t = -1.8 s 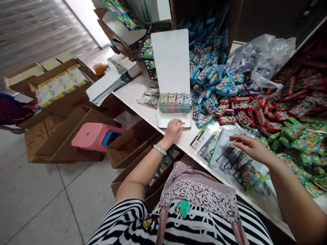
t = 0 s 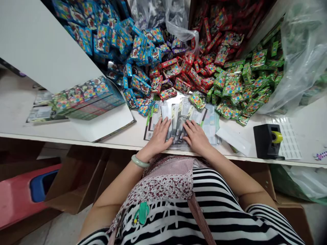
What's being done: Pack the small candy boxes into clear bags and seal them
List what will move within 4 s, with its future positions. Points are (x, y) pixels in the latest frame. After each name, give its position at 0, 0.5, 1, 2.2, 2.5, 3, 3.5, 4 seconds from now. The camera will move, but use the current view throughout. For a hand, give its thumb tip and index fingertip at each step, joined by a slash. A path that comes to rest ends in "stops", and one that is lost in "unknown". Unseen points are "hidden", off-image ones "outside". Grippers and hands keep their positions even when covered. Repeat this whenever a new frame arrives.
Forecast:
stack of clear printed bags: (180, 122) (180, 125) (176, 124) (184, 115) stops
clear bag with printed card: hidden hidden (181, 129) (170, 115) (171, 118) (180, 119) (167, 126) (179, 140)
left hand: (172, 138)/(172, 122) (182, 138)/(178, 118) (181, 136)/(176, 117) (159, 117)/(162, 111) (161, 117)/(157, 107) (173, 129)/(173, 124) (159, 125)/(160, 118) (172, 138)/(165, 117)
right hand: (184, 137)/(182, 125) (179, 108)/(176, 98) (177, 116)/(181, 107) (179, 103)/(176, 95) (174, 125)/(171, 117) (183, 121)/(186, 118) (177, 139)/(183, 137) (190, 132)/(194, 117)

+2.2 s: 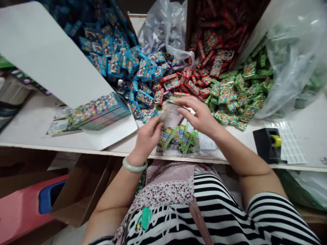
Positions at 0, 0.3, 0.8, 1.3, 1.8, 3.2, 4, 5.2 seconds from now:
clear bag with printed card: (171, 122) (172, 125) (180, 126) (169, 133) (180, 146) (172, 152) (181, 149) (182, 148)
white sticker sheet: (233, 143) (233, 143) (233, 143) (233, 143) (233, 143) (233, 143) (233, 143) (237, 130)
left hand: (162, 125)/(164, 119) (164, 125)/(160, 116) (173, 135)/(174, 131) (162, 132)/(163, 125) (174, 143)/(167, 125) (168, 140)/(168, 142) (174, 137)/(174, 136) (174, 136)/(173, 130)
right hand: (178, 112)/(175, 105) (174, 132)/(172, 125) (183, 127)/(186, 125) (178, 144)/(184, 143) (190, 138)/(193, 124) (180, 143)/(182, 141) (188, 138)/(184, 133) (256, 126)/(253, 126)

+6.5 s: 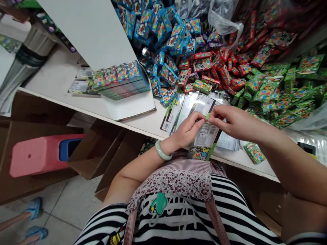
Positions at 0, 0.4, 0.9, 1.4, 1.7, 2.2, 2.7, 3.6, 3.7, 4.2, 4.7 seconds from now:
clear bag with printed card: (204, 140) (204, 141) (201, 139) (189, 124) (191, 128) (188, 117) (190, 117) (188, 120) (188, 121) (190, 118) (184, 115)
green candy box: (202, 86) (202, 86) (202, 86) (200, 86) (200, 87) (216, 94) (221, 103) (207, 119) (208, 119) (197, 118) hidden
left hand: (205, 121)/(206, 123) (210, 124)/(205, 120) (201, 123)/(201, 117) (170, 118)/(165, 112) (184, 137)/(187, 117) (186, 130)/(187, 102) (188, 132)/(186, 102) (188, 134)/(186, 106) (188, 135)/(185, 106) (190, 132)/(185, 104) (186, 130)/(180, 101)
right hand: (207, 121)/(212, 123) (207, 119)/(212, 121) (207, 117)/(205, 116) (203, 93)/(203, 89) (203, 93)/(204, 90) (214, 100)/(217, 94) (216, 109)/(227, 92) (206, 118)/(210, 111) (206, 119)/(210, 111) (206, 116)/(202, 110) (225, 73)/(226, 71)

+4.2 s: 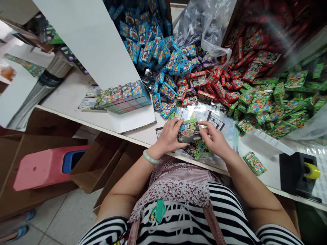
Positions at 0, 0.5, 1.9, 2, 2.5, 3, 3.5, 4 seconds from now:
clear bag with printed card: (188, 131) (182, 128) (180, 129) (179, 129) (187, 136) (184, 137) (185, 132) (166, 129)
red candy box: hidden (222, 88) (205, 128) (208, 125) (203, 137) (201, 137) (191, 132) hidden
left hand: (188, 145)/(183, 119) (184, 142)/(178, 115) (182, 143)/(176, 116) (182, 143)/(177, 116) (186, 151)/(185, 122) (186, 152)/(185, 123) (186, 148)/(181, 119) (170, 146)/(160, 116)
right hand: (202, 129)/(199, 124) (219, 88)/(220, 87) (206, 138)/(205, 120) (207, 134)/(208, 117) (203, 146)/(199, 129) (202, 147)/(198, 132) (199, 129)/(194, 124) (169, 95)/(172, 89)

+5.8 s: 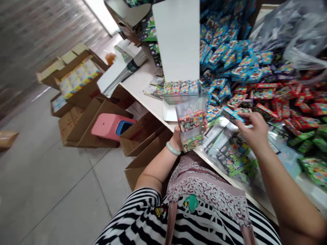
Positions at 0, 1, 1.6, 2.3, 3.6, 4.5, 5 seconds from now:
clear bag with printed card: (191, 126) (194, 125) (209, 128) (213, 135) (209, 137) (214, 132) (221, 138)
red candy box: (191, 122) (195, 119) (206, 128) hidden hidden hidden hidden
blue candy box: (233, 115) (221, 114) (221, 114) (221, 114) (221, 114) (242, 130) (234, 138)
purple candy box: hidden (252, 93) (251, 133) (231, 140) hidden hidden hidden
left hand: (184, 128)/(203, 117) (189, 127)/(199, 114) (204, 142)/(207, 116) (208, 150)/(212, 123) (208, 153)/(210, 125) (212, 148)/(213, 120) (216, 152)/(219, 124)
right hand: (234, 120)/(234, 116) (256, 99)/(256, 96) (256, 139)/(253, 134) (239, 156)/(236, 132) (232, 129)/(226, 122) (241, 130)/(248, 119) (233, 138)/(235, 128)

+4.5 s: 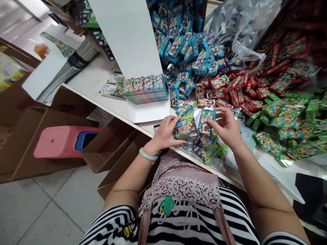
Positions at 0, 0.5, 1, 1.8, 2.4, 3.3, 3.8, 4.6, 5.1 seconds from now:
clear bag with printed card: (185, 127) (192, 132) (196, 133) (203, 152) (201, 155) (197, 157) (201, 153) stops
blue candy box: (207, 121) (203, 130) (205, 121) (207, 140) (204, 141) (200, 144) (205, 141) (201, 138) (201, 137)
white sticker sheet: (281, 178) (281, 178) (281, 178) (281, 178) (281, 178) (281, 178) (281, 178) (281, 161) (276, 155)
left hand: (186, 144)/(182, 115) (190, 147)/(188, 119) (196, 137)/(188, 119) (196, 146)/(194, 128) (197, 139)/(196, 134) (195, 145)/(195, 144) (197, 138)/(196, 136) (193, 138)/(193, 133) (195, 138)/(193, 132)
right hand: (207, 121)/(212, 110) (202, 130)/(203, 120) (210, 135)/(209, 122) (217, 149)/(226, 138) (212, 142)/(213, 138) (207, 146)/(208, 148) (213, 150)/(212, 144) (293, 167)/(293, 161) (300, 160)/(292, 153)

